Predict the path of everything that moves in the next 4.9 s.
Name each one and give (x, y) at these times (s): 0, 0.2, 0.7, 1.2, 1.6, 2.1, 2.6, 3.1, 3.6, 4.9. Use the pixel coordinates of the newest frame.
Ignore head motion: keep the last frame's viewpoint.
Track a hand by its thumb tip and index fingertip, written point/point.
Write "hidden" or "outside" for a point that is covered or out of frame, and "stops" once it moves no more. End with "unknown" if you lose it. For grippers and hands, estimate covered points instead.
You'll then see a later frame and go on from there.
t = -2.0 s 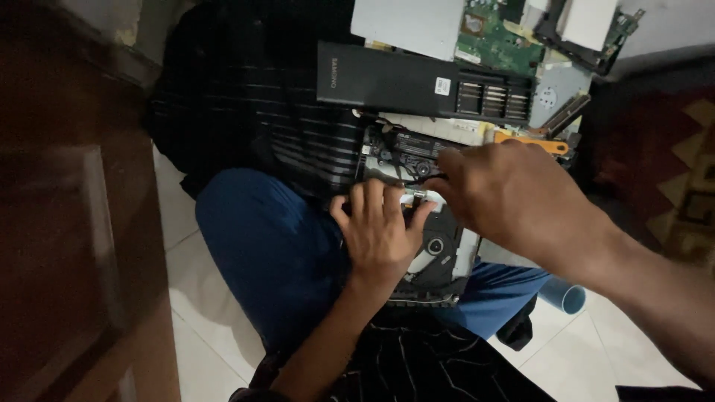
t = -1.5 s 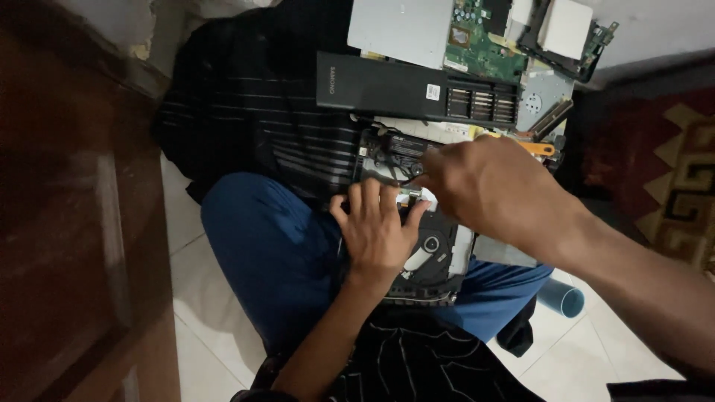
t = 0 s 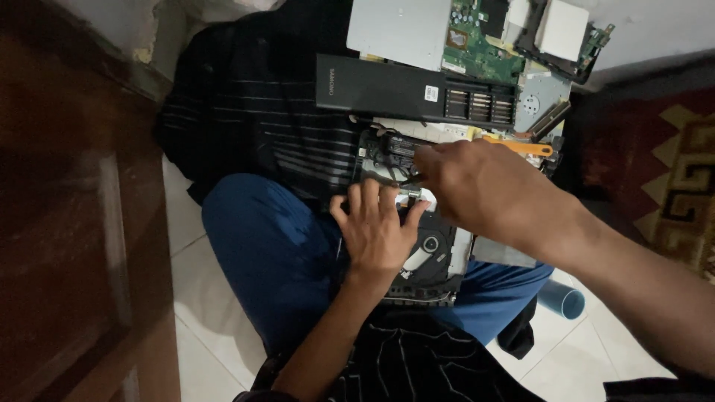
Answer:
black precision screwdriver: (417, 178) (417, 177) (419, 177) (416, 179) (419, 177) (416, 178) (416, 178) (414, 178) (415, 177) (506, 306)
left hand: (427, 201)/(394, 198) (428, 199)/(393, 202) (428, 200)/(393, 201) (426, 201)/(393, 200) (429, 200)/(395, 195) (426, 199)/(394, 199) (427, 201)/(392, 202) (428, 199)/(395, 200) (427, 200)/(394, 199) (496, 224)/(504, 222)
right hand: (437, 188)/(440, 185) (421, 183)/(444, 190) (420, 181)/(450, 177) (437, 170)/(450, 185) (438, 178)/(437, 162) (415, 181)/(449, 184) (413, 181)/(453, 179) (435, 167)/(451, 182) (427, 174)/(457, 183) (513, 314)/(512, 322)

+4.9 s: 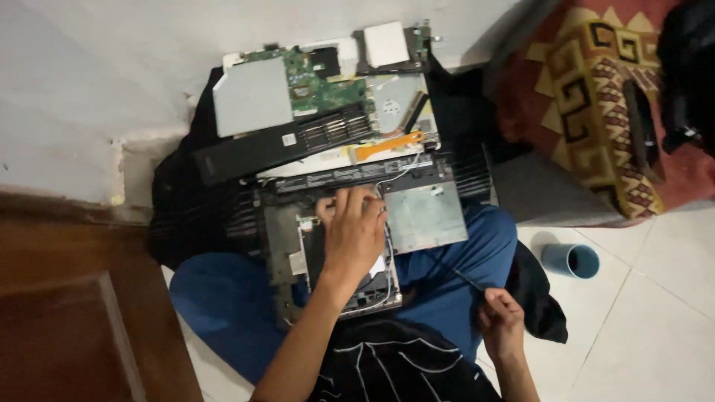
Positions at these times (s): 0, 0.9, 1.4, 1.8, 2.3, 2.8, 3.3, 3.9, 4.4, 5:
black precision screwdriver: (478, 287) (479, 290) (480, 289) (480, 290) (478, 295) (480, 299) (483, 307) (479, 311) stops
left hand: (381, 216)/(383, 211) (396, 205)/(401, 204) (411, 212)/(409, 218) (420, 234)/(413, 226) (420, 256)/(411, 250) (424, 261)/(415, 255) (432, 263)/(422, 259) (431, 269)/(420, 260) (437, 273)/(425, 252) (427, 281)/(422, 259)
right hand: (488, 292)/(490, 300) (487, 292)/(486, 300) (489, 293)/(488, 301) (491, 297)/(486, 303) (490, 307)/(497, 301) (492, 314)/(499, 307) (491, 319)/(504, 314) (480, 321)/(499, 318) (490, 327)/(498, 322) (493, 329)/(491, 327)

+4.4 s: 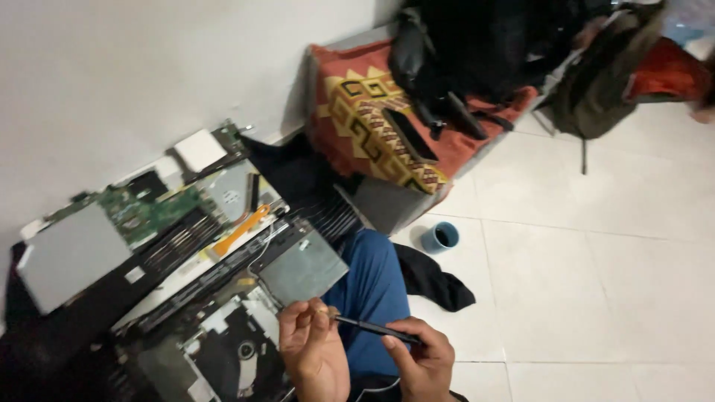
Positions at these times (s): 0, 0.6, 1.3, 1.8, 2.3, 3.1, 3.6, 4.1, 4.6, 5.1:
black precision screwdriver: (378, 329) (373, 332) (369, 340) (371, 346) (365, 349) (344, 358) (346, 352) (339, 350) (338, 328) (334, 331)
left hand: (322, 318)/(305, 306) (323, 329)/(307, 313) (314, 333)/(296, 317) (308, 333)/(294, 317) (299, 335)/(285, 324) (280, 355)/(258, 343) (279, 356)/(261, 342) (276, 358)/(259, 345) (272, 353)/(246, 338) (218, 377)/(240, 345)
right hand: (386, 335)/(390, 326) (386, 335)/(386, 334) (381, 341)/(379, 340) (381, 351)/(389, 340) (372, 356)/(382, 341) (358, 355)/(357, 352) (358, 347)/(356, 346) (354, 350)/(357, 344) (356, 329)/(352, 325) (349, 332)/(347, 323)

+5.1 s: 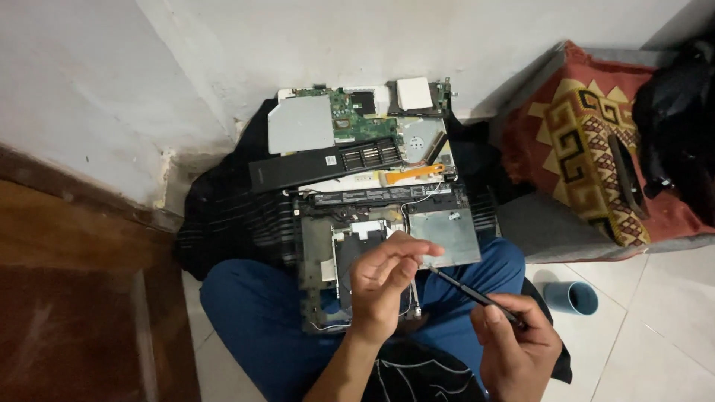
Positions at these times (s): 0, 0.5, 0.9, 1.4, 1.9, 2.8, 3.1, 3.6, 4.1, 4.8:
black precision screwdriver: (477, 297) (474, 296) (475, 299) (476, 301) (441, 324) (381, 222) (359, 210) (356, 211) (354, 211) (349, 210)
left hand: (412, 261)/(429, 251) (413, 265)/(424, 261) (416, 261)/(423, 264) (413, 266)/(421, 269) (364, 302)/(369, 302) (360, 245)/(343, 221) (359, 244)/(344, 223) stops
right hand: (494, 306)/(491, 298) (488, 304)/(489, 297) (490, 305)/(492, 300) (490, 307)/(492, 302) (447, 332)/(450, 321) (391, 229)/(390, 219) (366, 215)/(365, 209) (366, 215)/(364, 213) (363, 213)/(363, 213) (351, 211)/(357, 214)

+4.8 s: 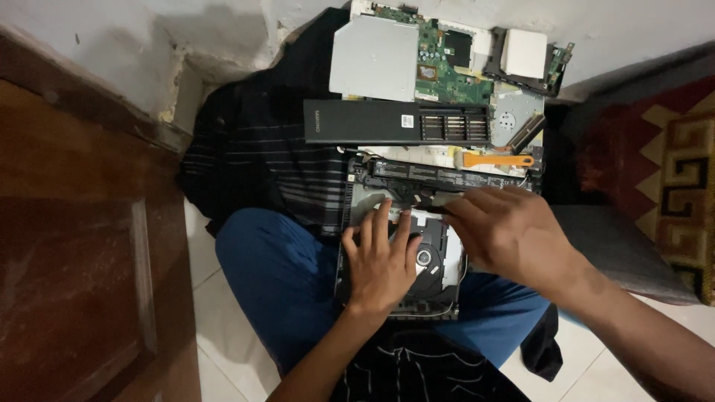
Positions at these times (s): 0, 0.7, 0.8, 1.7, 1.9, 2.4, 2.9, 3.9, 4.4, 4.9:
black precision screwdriver: (440, 210) (433, 210) (432, 209) (428, 206) (428, 207) (432, 203) (427, 205) (434, 206) (430, 203) (427, 203)
right hand: (445, 213)/(449, 217) (443, 207)/(454, 222) (441, 209)/(455, 222) (456, 214)/(443, 217) (450, 213)/(444, 216) (440, 203)/(453, 206) (437, 208)/(453, 209) (448, 214)/(446, 213) (437, 205)/(442, 204) (440, 212)/(443, 206)

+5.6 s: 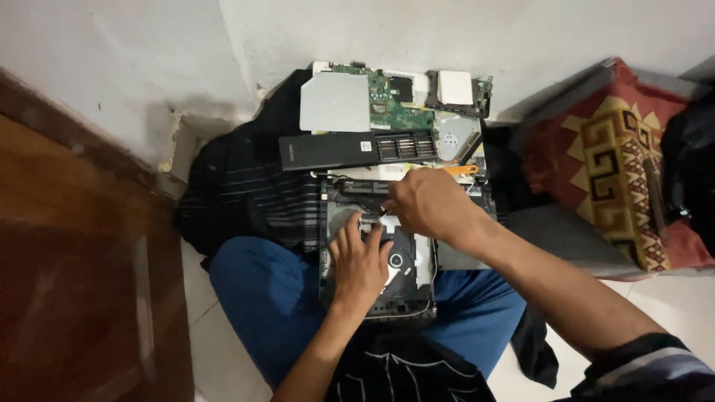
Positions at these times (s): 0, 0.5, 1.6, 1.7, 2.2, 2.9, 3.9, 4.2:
black precision screwdriver: (383, 211) (390, 212) (431, 210) (482, 222) (520, 315) (507, 311) outside (691, 304)
left hand: (392, 243)/(379, 227) (394, 246)/(382, 228) (393, 248)/(380, 231) (393, 250)/(383, 230) (422, 245)/(418, 227) (449, 220)/(450, 222) (645, 191)/(630, 143) (597, 258)/(564, 210)
right hand: (392, 206)/(405, 204) (400, 205)/(416, 204) (443, 208)/(452, 206) (497, 228)/(496, 231) (531, 321)/(534, 339) (524, 318)/(523, 333) outside outside

